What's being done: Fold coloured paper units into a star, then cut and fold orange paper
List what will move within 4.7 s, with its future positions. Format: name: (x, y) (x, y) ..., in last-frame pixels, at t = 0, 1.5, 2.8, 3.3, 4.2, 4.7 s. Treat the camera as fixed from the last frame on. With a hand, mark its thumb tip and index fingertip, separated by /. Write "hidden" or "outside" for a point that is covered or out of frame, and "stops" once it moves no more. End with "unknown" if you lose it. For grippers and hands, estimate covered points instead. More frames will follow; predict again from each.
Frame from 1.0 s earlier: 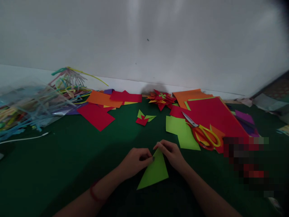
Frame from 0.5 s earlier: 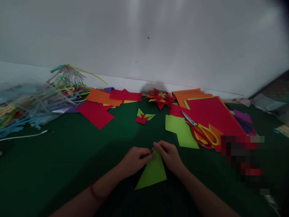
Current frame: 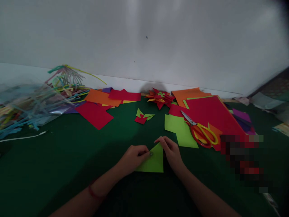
lime green folded paper: (153, 162) (154, 162) (157, 151) (156, 148) (157, 147) (157, 153)
left hand: (151, 152)/(148, 159) (151, 153)/(145, 163) (149, 148)/(148, 156) (140, 138)/(144, 135) (143, 142)/(146, 146) (148, 150)/(149, 152)
right hand: (160, 139)/(157, 146) (163, 137)/(159, 148) (161, 139)/(159, 142) (166, 136)/(161, 140) (167, 135)/(162, 138) (162, 138)/(158, 142)

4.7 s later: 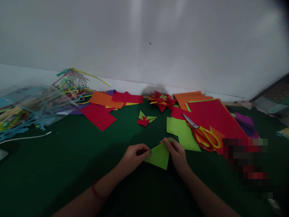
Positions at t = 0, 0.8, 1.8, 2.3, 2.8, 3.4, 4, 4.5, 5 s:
lime green folded paper: (160, 156) (156, 166) (153, 165) (152, 169) (156, 162) (157, 151) (157, 147) (154, 152) (154, 152)
left hand: (150, 152)/(151, 155) (152, 157)/(153, 160) (150, 152)/(150, 159) (151, 156)/(151, 161) (152, 153)/(152, 158) (143, 143)/(146, 146) (144, 151)/(152, 142) (144, 156)/(151, 151) (143, 156)/(150, 153)
right hand: (165, 140)/(161, 144) (165, 141)/(157, 152) (156, 151)/(154, 155) (155, 153)/(152, 157) (158, 149)/(157, 152) (170, 138)/(163, 145) (171, 137)/(165, 140) (165, 141)/(160, 145) (163, 143)/(159, 147)

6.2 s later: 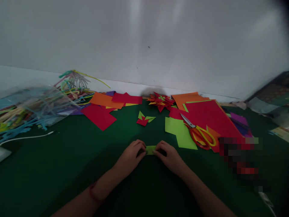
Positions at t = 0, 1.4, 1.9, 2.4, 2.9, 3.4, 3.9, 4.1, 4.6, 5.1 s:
left hand: (145, 152)/(146, 153) (144, 151)/(151, 143) (145, 151)/(151, 144) (145, 151)/(150, 146) (144, 150)/(149, 145) (145, 150)/(147, 150) (145, 151)/(145, 152) (144, 151)/(146, 151) (145, 151)/(148, 148) (148, 164)/(154, 155)

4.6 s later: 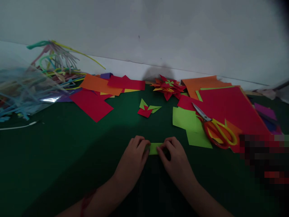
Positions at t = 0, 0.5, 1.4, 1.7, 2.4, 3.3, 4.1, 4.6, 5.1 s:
lime green folded paper: (154, 148) (153, 147) (154, 148) (154, 148) (154, 148) (151, 150) (156, 149) (157, 138) (156, 141)
left hand: (147, 149)/(151, 146) (151, 167)/(159, 156) (160, 187)/(157, 158) (160, 187)/(156, 158) (163, 181)/(157, 155) (158, 182)/(158, 153) (151, 152)/(150, 145) (154, 147)/(150, 148) (155, 150)/(153, 151)
right hand: (161, 149)/(162, 150) (161, 149)/(162, 151) (163, 147)/(165, 151) (163, 149)/(164, 152) (163, 151)/(161, 151) (164, 156)/(160, 155) (166, 138)/(163, 139) (156, 143)/(155, 145) (157, 142)/(157, 150)

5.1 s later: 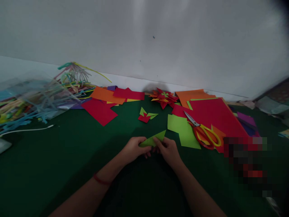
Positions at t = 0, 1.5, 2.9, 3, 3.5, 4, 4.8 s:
lime green folded paper: (153, 140) (151, 138) (152, 137) (153, 136) (154, 138) (153, 150) (152, 142)
left hand: (152, 147)/(151, 149) (151, 141)/(151, 151) (149, 137)/(147, 148) (147, 134)/(145, 147) (144, 131)/(145, 138) (153, 148)/(152, 150) (149, 138)/(149, 145)
right hand: (154, 140)/(154, 147) (154, 137)/(154, 144) (157, 138)/(157, 143) (157, 137)/(158, 142) (156, 139)/(158, 144) (154, 141)/(156, 143) (156, 137)/(156, 145)

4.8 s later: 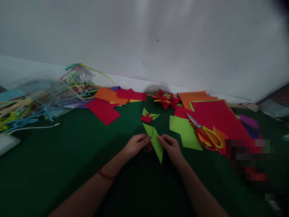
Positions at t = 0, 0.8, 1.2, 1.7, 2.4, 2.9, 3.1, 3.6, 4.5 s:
lime green folded paper: (155, 142) (157, 149) (157, 151) (157, 152) (158, 153) (155, 156) (155, 147) (154, 144) (155, 144)
left hand: (153, 138)/(152, 144) (156, 147)/(155, 151) (156, 149)/(155, 154) (156, 149)/(154, 155) (155, 149)/(155, 154) (155, 150)/(155, 153) (153, 143)/(153, 147) (152, 140)/(152, 143) (152, 138)/(152, 144)

